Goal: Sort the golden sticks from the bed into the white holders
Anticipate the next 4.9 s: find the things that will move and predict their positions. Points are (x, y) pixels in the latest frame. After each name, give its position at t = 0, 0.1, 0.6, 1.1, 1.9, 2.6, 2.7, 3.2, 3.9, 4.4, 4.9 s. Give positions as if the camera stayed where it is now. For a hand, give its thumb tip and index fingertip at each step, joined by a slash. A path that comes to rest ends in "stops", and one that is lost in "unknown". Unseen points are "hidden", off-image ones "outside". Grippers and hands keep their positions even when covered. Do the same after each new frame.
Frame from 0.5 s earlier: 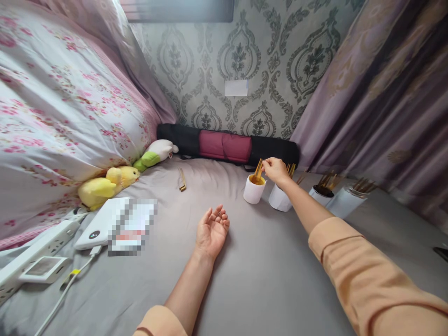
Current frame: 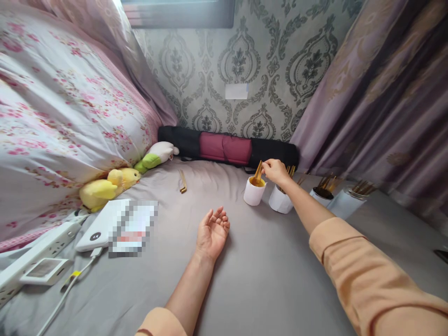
left hand: (215, 212)/(220, 209) (215, 212)/(220, 209) (215, 212)/(220, 208) (215, 213)/(221, 209) (216, 214)/(223, 210) (222, 216)/(225, 213) (224, 217)/(226, 214) (228, 217)/(229, 214) (216, 203)/(216, 202) (207, 198)/(205, 198) (190, 196)/(190, 194)
right hand: (263, 164)/(260, 168) (263, 165)/(260, 168) (267, 168)/(263, 171) (270, 174)/(266, 175) (244, 205)/(240, 211) (245, 211)/(241, 218) stops

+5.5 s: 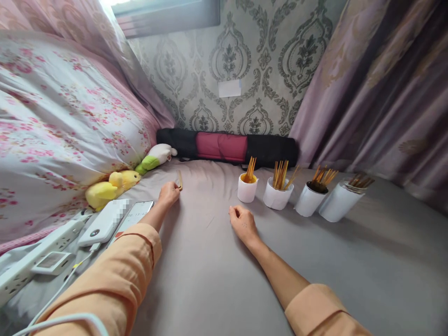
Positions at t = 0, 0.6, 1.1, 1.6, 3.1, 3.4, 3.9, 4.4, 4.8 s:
left hand: (178, 190)/(179, 189) (182, 186)/(180, 185) (181, 188)/(182, 188) (181, 189)/(182, 189) (181, 187)/(181, 187) (181, 187)/(181, 186) (181, 186)/(182, 185) (187, 184)/(188, 183) (192, 184)/(191, 183)

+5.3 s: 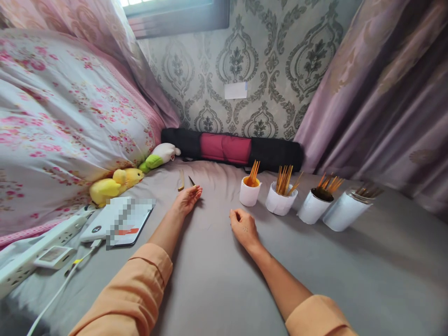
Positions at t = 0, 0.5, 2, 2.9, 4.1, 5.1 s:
golden stick: (193, 184) (197, 188) (218, 203) (231, 210) (231, 202) (236, 204)
left hand: (198, 188)/(198, 186) (204, 195)/(204, 191) (226, 222)/(229, 214) (233, 239)/(238, 232) (228, 235)/(232, 227) (227, 232)/(230, 222)
right hand: (233, 211)/(231, 219) (232, 211)/(230, 219) (231, 211)/(229, 216) (232, 207)/(228, 215) (229, 211)/(226, 211) (235, 209)/(230, 208)

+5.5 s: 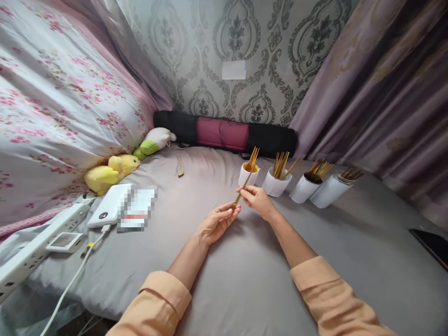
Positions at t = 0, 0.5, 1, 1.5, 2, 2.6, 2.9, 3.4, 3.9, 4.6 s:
golden stick: (243, 189) (246, 188) (253, 190) (261, 188) (265, 160) (264, 154) (260, 158) (257, 161) stops
left hand: (233, 212)/(235, 204) (234, 212)/(236, 204) (241, 215)/(242, 207) (249, 212)/(248, 207) (228, 200)/(232, 197) (221, 197)/(226, 193) stops
right hand: (241, 191)/(237, 193) (256, 172)/(251, 177) (268, 163)/(264, 170) (275, 161)/(274, 167) (287, 132)/(283, 140) (277, 131)/(274, 137) (271, 138)/(268, 143) (265, 144)/(262, 149) (262, 149)/(259, 152) (262, 151)/(259, 154)

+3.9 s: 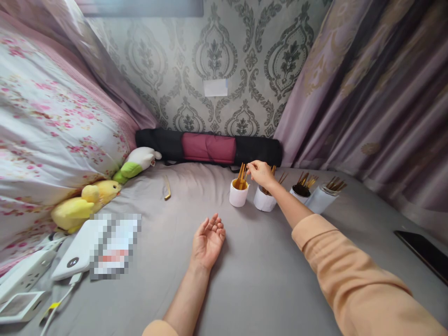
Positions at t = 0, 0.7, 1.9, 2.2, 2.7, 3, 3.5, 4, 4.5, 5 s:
left hand: (211, 221)/(216, 215) (211, 221)/(216, 216) (210, 221)/(214, 217) (209, 221)/(214, 218) (196, 206)/(195, 206) (184, 200)/(182, 200) (167, 196)/(169, 196) stops
right hand: (249, 165)/(246, 168) (249, 167)/(246, 170) (233, 195)/(230, 199) (227, 209)/(224, 212) (226, 214)/(223, 217) stops

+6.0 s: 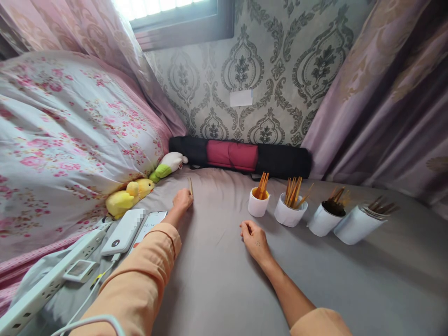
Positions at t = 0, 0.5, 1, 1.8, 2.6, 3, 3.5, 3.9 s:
golden stick: (191, 189) (192, 188) (193, 187) (200, 192) (215, 198) (222, 204) (228, 209) (233, 206)

